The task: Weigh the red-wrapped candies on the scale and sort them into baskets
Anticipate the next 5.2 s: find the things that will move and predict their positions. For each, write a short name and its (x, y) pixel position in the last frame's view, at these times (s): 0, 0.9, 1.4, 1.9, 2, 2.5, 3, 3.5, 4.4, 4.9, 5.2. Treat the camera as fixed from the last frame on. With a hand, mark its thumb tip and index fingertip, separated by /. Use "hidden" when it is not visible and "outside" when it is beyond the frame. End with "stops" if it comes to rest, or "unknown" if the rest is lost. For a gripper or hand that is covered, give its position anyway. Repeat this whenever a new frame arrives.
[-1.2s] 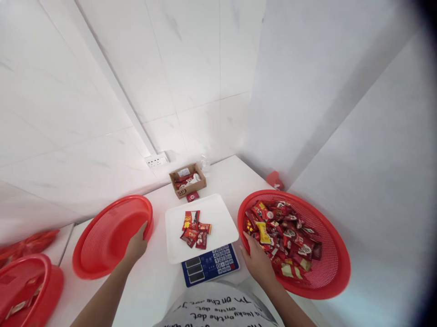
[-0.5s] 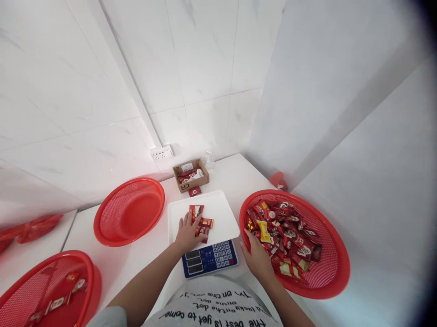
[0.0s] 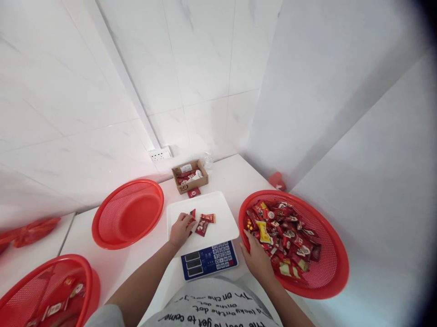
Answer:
bunch of red and yellow candies: (189, 218) (139, 217) stops
bunch of red candies: (205, 223) (208, 220) (203, 228) (141, 209) (141, 212) (143, 225) stops
red candy with pale lettering: hidden hidden hidden hidden hidden hidden hidden hidden (204, 246) (192, 232) (190, 226)
red candy with black and white print: hidden hidden hidden hidden hidden hidden hidden hidden (226, 240) (234, 242) (233, 244)
left hand: (194, 221)/(195, 219) (212, 230)/(212, 215) (205, 230)/(207, 226) (148, 209)/(142, 206) (148, 212)/(142, 206) (190, 229)/(188, 218) (195, 234)/(194, 224) (199, 239)/(200, 230) (209, 245)/(210, 247) (196, 230)/(198, 237) (195, 231)/(190, 223)
right hand: (243, 243)/(244, 231) (244, 242)/(244, 231) (244, 243)/(244, 231) (245, 239)/(245, 230) (247, 236)/(245, 231) (258, 241)/(259, 225) (265, 221)/(271, 207) (265, 245)/(260, 234) (221, 244)/(221, 240) (232, 242)/(231, 239) (230, 244)/(229, 240)

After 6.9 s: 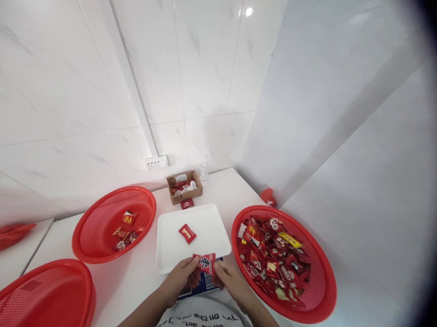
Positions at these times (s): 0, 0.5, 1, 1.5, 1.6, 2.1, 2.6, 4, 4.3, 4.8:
red candy with black and white print: (204, 264) (172, 238) stops
dark red candy: hidden hidden hidden hidden (246, 243) (224, 239) (193, 247) (185, 246) (183, 246) (180, 249)
red candy with white label: hidden hidden hidden hidden hidden hidden hidden hidden (249, 245) (191, 249)
left hand: (200, 254)/(201, 269) (188, 253)/(191, 259) (194, 259)/(194, 264) (194, 261)/(194, 265) (196, 261)/(194, 266) (194, 261)/(192, 265) (200, 271)/(201, 266) (194, 271)/(195, 259) (191, 271)/(193, 262) (189, 270)/(191, 261)

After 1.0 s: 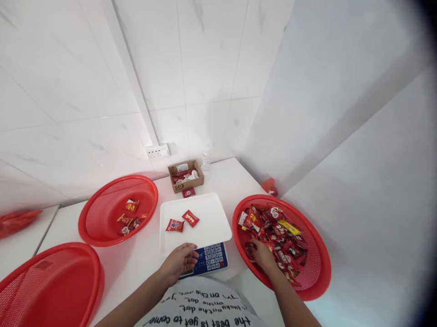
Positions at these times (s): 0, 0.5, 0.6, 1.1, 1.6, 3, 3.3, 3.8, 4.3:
dark red candy: hidden hidden (247, 230) (225, 227) (195, 234) (187, 232) (185, 232) (182, 235) (182, 235)
red candy with white label: hidden hidden hidden hidden hidden hidden (249, 232) (192, 235) (192, 235)
left hand: (195, 244)/(195, 248) (196, 246)/(195, 250) (197, 246)/(196, 250) (195, 246)/(194, 250) (201, 255)/(202, 250) (195, 255)/(196, 245) (193, 255)/(195, 247) (191, 254)/(193, 246) (199, 262)/(201, 245)
right hand: (252, 245)/(247, 242) (256, 226)/(255, 223) (248, 221)/(247, 219) (224, 223)/(222, 222) (237, 231)/(236, 222) (250, 254)/(247, 252) (247, 234)/(244, 230) (233, 233)/(231, 223) (250, 260)/(247, 247)

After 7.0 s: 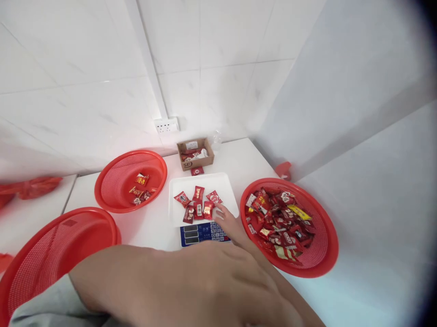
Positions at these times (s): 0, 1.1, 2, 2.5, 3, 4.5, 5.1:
red plastic basket: (58, 257) (58, 257) (58, 257) (58, 257) hidden (130, 196) (130, 196)
red candy with black and white print: (182, 199) (179, 197) (198, 191) (198, 192) (198, 192) hidden hidden
red candy with round white logo: (214, 198) (244, 201) hidden hidden hidden hidden hidden
dark red candy: (189, 214) (189, 214) (189, 214) (189, 214) (189, 214) hidden (153, 180)
right hand: (215, 216)/(214, 203) (243, 204)/(241, 199) (240, 222)/(244, 210) stops

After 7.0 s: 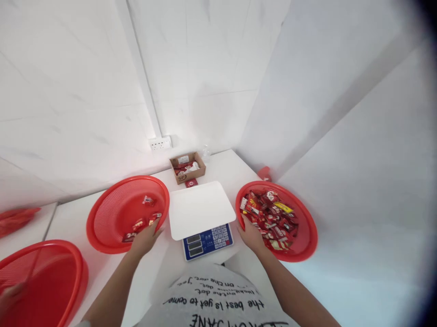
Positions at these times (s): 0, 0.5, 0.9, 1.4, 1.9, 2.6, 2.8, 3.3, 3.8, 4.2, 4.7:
red plastic basket: (128, 213) (120, 206) stops
red candy with pale lettering: hidden hidden hidden hidden (209, 225) (191, 212) stops
red and white candy: hidden hidden hidden (263, 219) (216, 219) (201, 214) stops
large red candy packet: hidden hidden hidden hidden hidden hidden hidden hidden (260, 219) (219, 239) (220, 230)
small orange-red candy: hidden hidden hidden hidden hidden hidden hidden hidden (260, 228) (213, 237) (194, 238)
left hand: (161, 227)/(158, 219) (155, 217)/(153, 209) (194, 232)/(196, 228) (196, 237)/(199, 235) (213, 227)/(214, 223) (193, 225)/(185, 221) (194, 230)/(192, 227) (198, 232)/(199, 231) (207, 234)/(207, 233) (216, 240)/(218, 233) (195, 235)/(194, 234)
right hand: (238, 224)/(240, 213) (251, 232)/(257, 221) unknown

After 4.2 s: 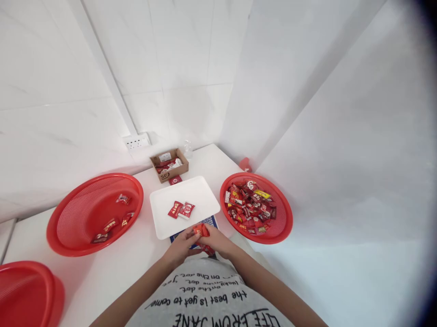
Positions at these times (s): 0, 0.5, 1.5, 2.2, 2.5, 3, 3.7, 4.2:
large red candy packet: (204, 233) (205, 223) (195, 235) (206, 208) (201, 200) stops
small orange-red candy: (198, 231) (180, 236) (184, 229) (179, 240) (181, 240) (181, 207) hidden hidden
left hand: (201, 233)/(202, 226) (180, 232)/(180, 231) (192, 226)/(194, 225) (185, 238)/(183, 236) (186, 237)/(184, 243) (186, 206)/(186, 208) (200, 207)/(197, 194) (194, 209)/(194, 195)
right hand: (196, 239)/(196, 230) (206, 211)/(208, 210) (196, 237)/(195, 239) (213, 206)/(208, 211) (218, 222)/(215, 213) (231, 226)/(231, 215) (231, 226)/(231, 216) (234, 218)/(238, 209)

